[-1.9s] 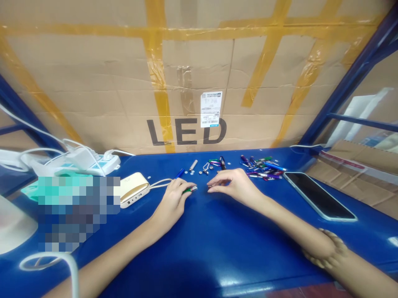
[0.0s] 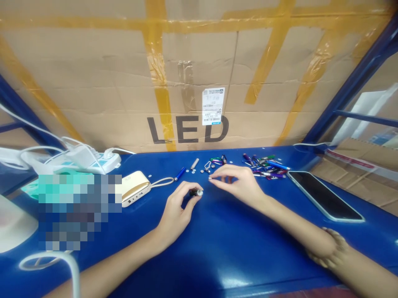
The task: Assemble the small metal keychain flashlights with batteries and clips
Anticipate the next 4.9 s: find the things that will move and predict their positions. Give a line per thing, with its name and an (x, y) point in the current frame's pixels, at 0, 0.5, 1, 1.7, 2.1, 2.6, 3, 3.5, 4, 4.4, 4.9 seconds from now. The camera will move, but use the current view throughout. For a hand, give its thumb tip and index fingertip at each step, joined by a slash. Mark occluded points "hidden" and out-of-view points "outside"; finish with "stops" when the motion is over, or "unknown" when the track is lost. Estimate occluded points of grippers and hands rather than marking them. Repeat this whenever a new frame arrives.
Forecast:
green mini flashlight: (195, 192) (192, 192) (188, 189) (191, 193) (194, 193) (192, 194) (183, 189) (193, 192) stops
silver end cap with ring: hidden hidden hidden hidden hidden hidden hidden hidden (212, 172) (208, 183) (212, 178)
button cell battery: (210, 177) (199, 191) hidden hidden hidden hidden hidden hidden hidden hidden hidden
button cell battery: hidden hidden (220, 173) (221, 172) (203, 190) (202, 191) hidden hidden hidden hidden hidden
left hand: (198, 194)/(203, 192) (198, 194)/(203, 190) (195, 190)/(192, 189) (200, 194)/(200, 192) (202, 194)/(205, 189) (200, 193)/(205, 190) (193, 186)/(195, 181) (198, 190)/(205, 186) (201, 192)/(205, 188) (202, 193)/(202, 190) (199, 191)/(200, 190)
right hand: (212, 180)/(210, 180) (205, 200)/(200, 196) (222, 176)/(221, 174) (223, 173)/(223, 174) (208, 192)/(204, 190) (207, 196)/(202, 195) (229, 163)/(226, 163) (210, 175)/(203, 169) (210, 177)/(210, 170) (208, 183)/(200, 178) (210, 181)/(210, 179)

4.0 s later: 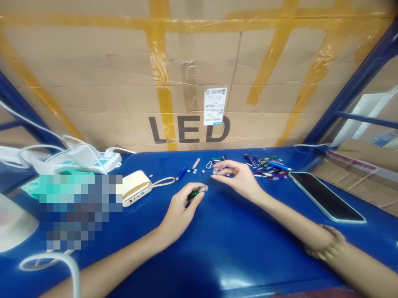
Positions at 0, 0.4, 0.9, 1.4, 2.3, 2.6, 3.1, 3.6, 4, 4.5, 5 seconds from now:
green mini flashlight: (196, 192) (197, 192) (192, 190) (193, 194) (202, 196) (190, 188) (185, 195) (181, 191) (192, 194) (194, 201) (202, 201)
green carabiner clip: (216, 161) (216, 161) (216, 161) (216, 161) (216, 161) (216, 161) (216, 160) (211, 168) (211, 199) (206, 200) (205, 191)
silver end cap with ring: (214, 172) (210, 183) (215, 178) (206, 192) (209, 196) (195, 180) (199, 184) (185, 180) (189, 182) (193, 196) (201, 195)
left hand: (203, 192)/(207, 188) (204, 193)/(204, 190) (201, 191)/(203, 190) (201, 195)/(201, 199) (205, 200)/(204, 203) (194, 183)/(195, 181) (199, 188)/(203, 190) (196, 183)/(196, 197) (205, 192)/(192, 198) (201, 196)/(191, 207) (204, 204)/(203, 207)
right hand: (212, 177)/(212, 170) (211, 183)/(203, 178) (213, 181)/(213, 179) (211, 190)/(207, 194) (209, 199)/(214, 212) (231, 161)/(231, 164) (214, 161)/(215, 160) (204, 175)/(199, 173) (206, 207)/(199, 198) (208, 206)/(204, 200) (212, 196)/(204, 192)

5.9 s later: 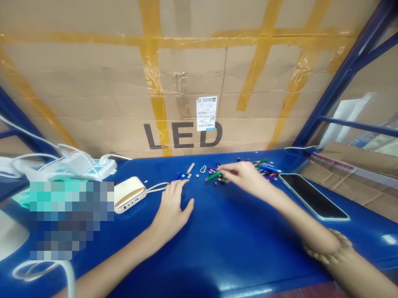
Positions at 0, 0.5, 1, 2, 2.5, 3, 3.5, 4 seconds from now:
green mini flashlight: (213, 176) (255, 169) (248, 168) stops
blue mini flashlight: (177, 176) (184, 187) (188, 197) (190, 201) (193, 202) (184, 196) (185, 200) (189, 201)
green carabiner clip: (222, 178) (266, 174) hidden hidden hidden hidden hidden hidden
button cell battery: hidden hidden (217, 178) (199, 196) (199, 200) hidden hidden hidden
button cell battery: hidden hidden hidden hidden hidden hidden (200, 183) (191, 201)
left hand: (190, 197)/(190, 181) (179, 188)/(183, 190) (194, 198)/(196, 192) (196, 199)/(202, 200) (198, 203)/(203, 202) (190, 192)/(190, 201) (194, 195)/(193, 205) (195, 200)/(193, 208)
right hand: (222, 171)/(215, 171) (266, 167)/(263, 167) (219, 179)/(219, 179) (205, 196)/(204, 197) (203, 205)/(198, 203) (204, 185)/(198, 172) (202, 184)/(201, 185) (195, 202)/(191, 202)

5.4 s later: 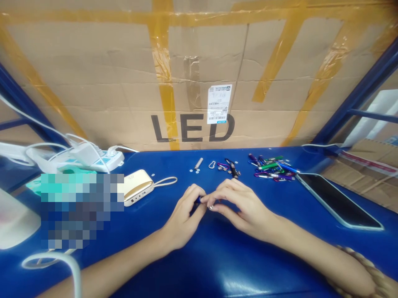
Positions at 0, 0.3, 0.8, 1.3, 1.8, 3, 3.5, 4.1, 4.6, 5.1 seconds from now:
blue mini flashlight: (199, 199) (202, 201) (202, 202) (192, 191) (196, 194) (195, 192) (200, 199) (207, 200) (205, 203) (210, 208)
small metal end cap: hidden hidden hidden hidden (227, 168) (238, 229) (222, 193) (215, 197) (218, 200) (217, 207)
left hand: (208, 199)/(208, 208) (208, 200)/(209, 209) (211, 203)/(211, 212) (200, 188)/(200, 198) (203, 192)/(206, 193) (201, 190)/(203, 195) (209, 197)/(210, 201) (210, 201)/(217, 200) (208, 204)/(210, 202) (206, 210)/(217, 207)
right hand: (212, 205)/(208, 205) (215, 198)/(209, 198) (212, 206)/(206, 203) (239, 161)/(238, 160) (231, 169)/(228, 166) (241, 234)/(229, 209) (223, 193)/(216, 192) (215, 196)/(211, 189) (221, 199)/(223, 205) (217, 205)/(227, 223)

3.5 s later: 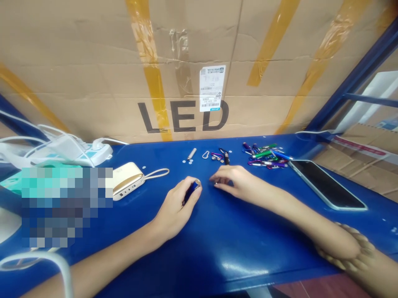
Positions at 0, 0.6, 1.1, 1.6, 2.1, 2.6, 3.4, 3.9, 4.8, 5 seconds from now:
blue mini flashlight: (191, 190) (198, 190) (196, 193) (200, 199) (197, 187) (197, 193) (201, 196) (190, 184) stops
small metal end cap: (215, 182) (204, 187) (208, 190) (207, 197) (206, 184) (208, 192) (206, 192) (211, 177) (217, 167) (217, 167)
left hand: (200, 187)/(201, 191) (201, 191)/(208, 190) (198, 194)/(201, 193) (196, 201)/(208, 197) (198, 190)/(206, 182) (200, 194)/(205, 194) (199, 199)/(205, 197) (194, 185)/(199, 179) (196, 183)/(198, 181) (197, 184)/(200, 182)
right hand: (215, 183)/(208, 182) (205, 186)/(201, 179) (211, 188)/(214, 194) (208, 195)/(218, 213) (204, 185)/(213, 198) (210, 190)/(215, 192) (202, 189)/(218, 215) (209, 171)/(220, 193) (223, 159)/(218, 154) (216, 160)/(210, 157)

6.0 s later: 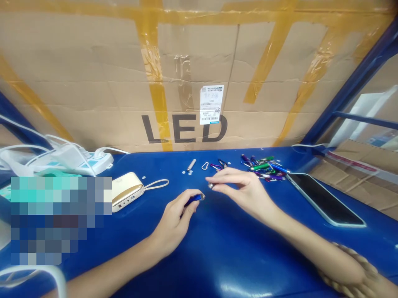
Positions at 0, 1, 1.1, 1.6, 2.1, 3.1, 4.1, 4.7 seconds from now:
blue mini flashlight: (195, 199) (201, 215) (202, 214) (198, 203) (198, 205) (203, 214) (181, 194) (179, 191)
silver carabiner clip: (205, 166) (205, 166) (205, 166) (205, 166) (205, 166) (205, 166) (201, 171) (198, 178)
silver end cap with ring: (210, 185) (210, 214) (209, 212) (206, 199) (205, 205) (210, 215) (184, 190) (182, 187)
left hand: (197, 200)/(203, 197) (201, 215)/(208, 212) (201, 216)/(207, 212) (201, 206)/(206, 199) (200, 205)/(209, 204) (203, 215)/(204, 220) (184, 189)/(188, 203) (184, 187)/(186, 203)
right hand: (211, 187)/(205, 181) (210, 213)/(217, 227) (207, 211)/(215, 228) (203, 204)/(212, 206) (213, 205)/(207, 204) (205, 218)/(210, 225) (205, 173)/(203, 175) (220, 180)/(216, 167)

